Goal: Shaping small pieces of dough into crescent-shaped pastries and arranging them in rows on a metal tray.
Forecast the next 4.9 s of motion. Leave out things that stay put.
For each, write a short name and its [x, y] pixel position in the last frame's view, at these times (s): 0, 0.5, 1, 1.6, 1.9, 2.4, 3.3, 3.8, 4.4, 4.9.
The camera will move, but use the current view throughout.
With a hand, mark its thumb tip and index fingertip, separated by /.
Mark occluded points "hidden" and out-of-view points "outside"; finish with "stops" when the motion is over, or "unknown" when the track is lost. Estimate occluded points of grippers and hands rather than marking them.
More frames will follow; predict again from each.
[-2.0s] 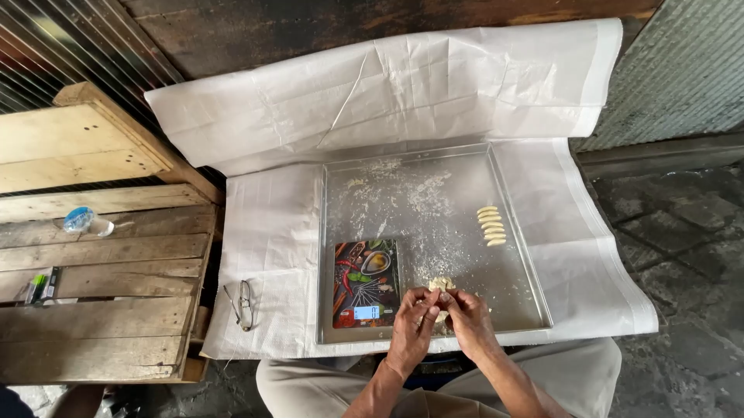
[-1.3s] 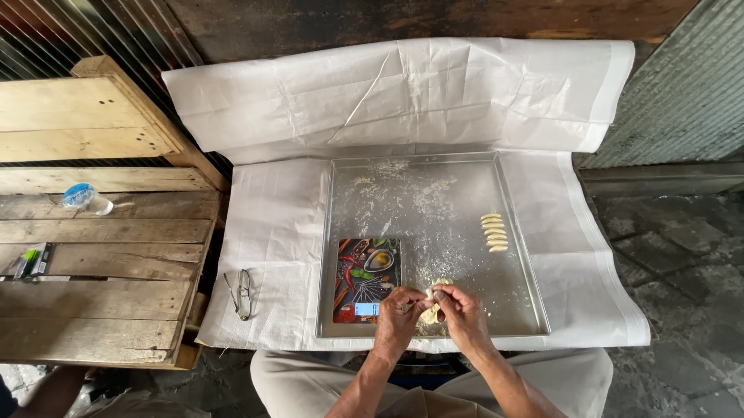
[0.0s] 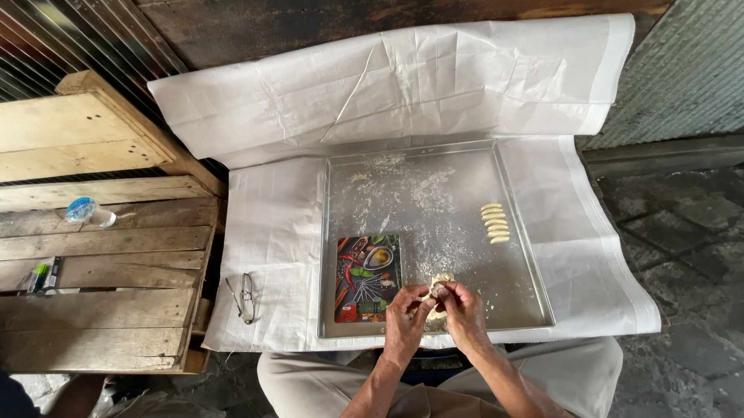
small piece of pale dough: [435, 294] [433, 284] [426, 293] [431, 293] [433, 291] [436, 301] [430, 273] [429, 280] [438, 280] [432, 278]
left hand: [433, 300]/[430, 287] [427, 289]/[432, 290] [423, 298]/[421, 285] [424, 293]/[427, 292] [433, 298]/[428, 287] [433, 310]/[436, 292] [431, 284]/[424, 267] [426, 282]/[430, 281] [431, 280]/[438, 280] [428, 282]/[426, 267]
right hand: [445, 293]/[437, 287] [439, 291]/[439, 281] [430, 297]/[426, 288] [435, 294]/[432, 289] [440, 295]/[431, 308] [434, 305]/[428, 308] [435, 276]/[431, 276] [431, 283]/[428, 269] [442, 277]/[438, 285] [430, 286]/[430, 283]

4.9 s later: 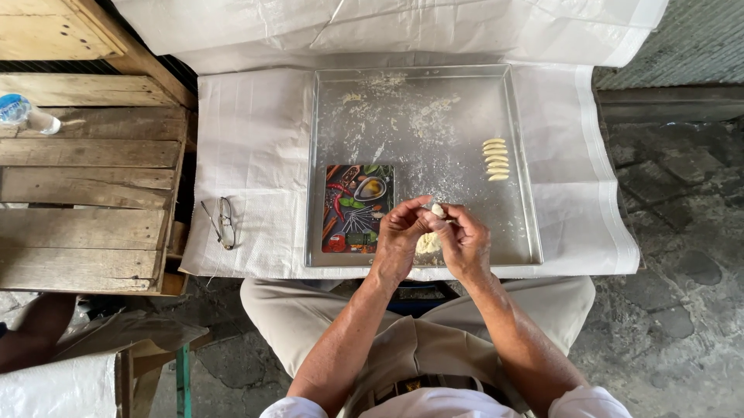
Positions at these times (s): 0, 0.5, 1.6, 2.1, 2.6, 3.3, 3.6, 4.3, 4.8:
small piece of pale dough: [437, 210] [429, 222] [427, 222] [427, 223] [429, 221] [431, 220] [430, 231] [432, 236] [427, 240]
left hand: [434, 214]/[433, 198] [428, 214]/[431, 215] [429, 226]/[427, 206] [422, 215]/[427, 217] [426, 219]/[428, 214] [430, 223]/[433, 218] [428, 233]/[430, 224] [437, 242]/[435, 226] [429, 247]/[429, 230]
right hand: [434, 219]/[433, 215] [429, 225]/[430, 228] [438, 223]/[432, 223] [428, 224]/[430, 215] [433, 218]/[431, 220] [439, 218]/[433, 218] [436, 228]/[434, 222] [435, 235]/[434, 234] [434, 243]/[431, 234]

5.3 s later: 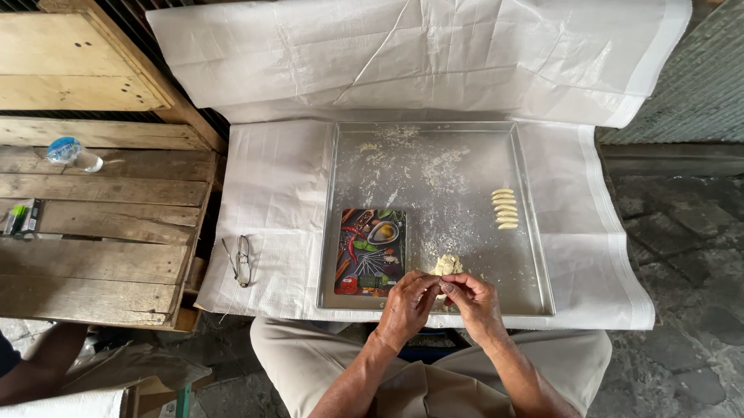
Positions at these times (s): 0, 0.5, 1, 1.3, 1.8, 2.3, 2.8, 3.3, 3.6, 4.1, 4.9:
small piece of pale dough: [441, 283] [433, 285] [438, 288] [444, 285] [468, 254] [452, 261] [436, 269] [419, 277] [419, 278] [425, 270] [434, 259]
left hand: [437, 288]/[440, 280] [431, 290]/[435, 284] [433, 289]/[440, 283] [443, 292]/[443, 274] [461, 273]/[459, 262] [457, 263]/[473, 230] [394, 281]/[429, 205] [374, 228]/[416, 197] [382, 230]/[422, 204] [376, 271]/[410, 216] [389, 227]/[440, 207]
right hand: [442, 288]/[440, 280] [436, 292]/[435, 279] [440, 295]/[434, 289] [451, 290]/[446, 284] [468, 255]/[461, 245] [497, 229]/[493, 193] [448, 226]/[453, 180] [429, 281]/[430, 247] [422, 276]/[425, 272] [402, 234]/[413, 190] [448, 264]/[446, 260]

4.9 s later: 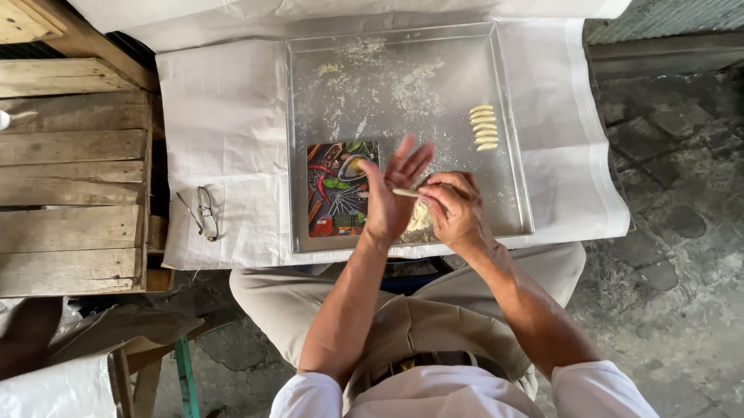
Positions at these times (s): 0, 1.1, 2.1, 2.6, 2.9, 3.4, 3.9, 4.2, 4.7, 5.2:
small piece of pale dough: [407, 193] [485, 154] stops
left hand: [354, 162]/[411, 132] [394, 206]/[400, 204] [379, 214]/[386, 209] [424, 215]/[422, 195] [424, 214]/[420, 188] [428, 208]/[420, 195] [415, 207]/[416, 192] [420, 213]/[426, 197] [422, 213]/[427, 198] [444, 219]/[445, 201]
right hand: [423, 196]/[421, 192] [498, 154]/[497, 152] [504, 151]/[502, 148] [433, 204]/[427, 195] [421, 208]/[417, 198] [436, 203]/[429, 195] [451, 211]/[447, 208] [429, 210]/[426, 204] [432, 208]/[431, 206] [440, 208]/[442, 205]

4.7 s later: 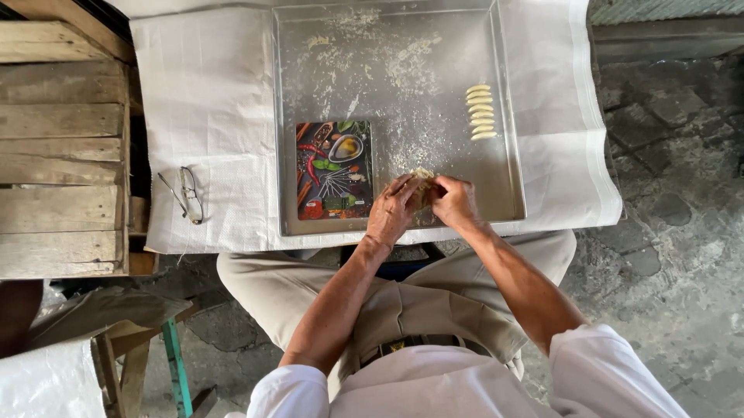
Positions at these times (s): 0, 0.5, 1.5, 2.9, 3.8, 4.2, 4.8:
small piece of pale dough: hidden [438, 194] [333, 170] [327, 166] [329, 163] [323, 152] [388, 202]
left hand: [416, 196]/[422, 180] [439, 202]/[440, 184] [341, 169]/[335, 163] [413, 223]/[411, 206] [340, 172]/[329, 164] [342, 165]/[334, 151] [390, 194]/[390, 198]
right hand: [427, 190]/[425, 188] [435, 191]/[437, 188] [442, 196]/[437, 192] [417, 212]/[410, 205] [421, 208]/[415, 211] [423, 204]/[418, 205] [381, 198]/[379, 196]

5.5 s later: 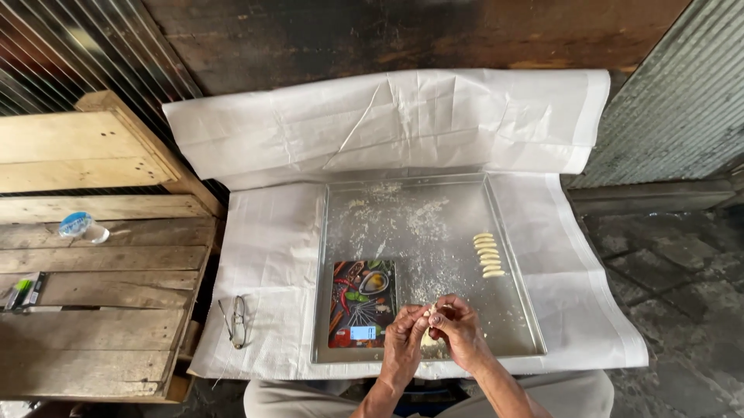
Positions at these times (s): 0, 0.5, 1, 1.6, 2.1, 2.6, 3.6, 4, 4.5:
small piece of pale dough: [431, 310] [439, 302] [423, 305] [418, 310] [445, 317] [430, 318] [429, 312] [431, 307] [439, 309]
left hand: [428, 320]/[434, 306] [428, 308]/[441, 303] [421, 305]/[427, 301] [415, 307]/[425, 314] [444, 325]/[452, 314] [432, 318]/[441, 326] [427, 311]/[435, 318] [434, 314]/[432, 298] [435, 314]/[449, 316]
right hand: [430, 319]/[436, 314] [441, 302]/[430, 304] [425, 310]/[422, 302] [426, 315]/[419, 306] [450, 316]/[444, 323] [435, 319]/[430, 314] [433, 311]/[423, 314] [437, 313]/[422, 318] [440, 313]/[433, 307]

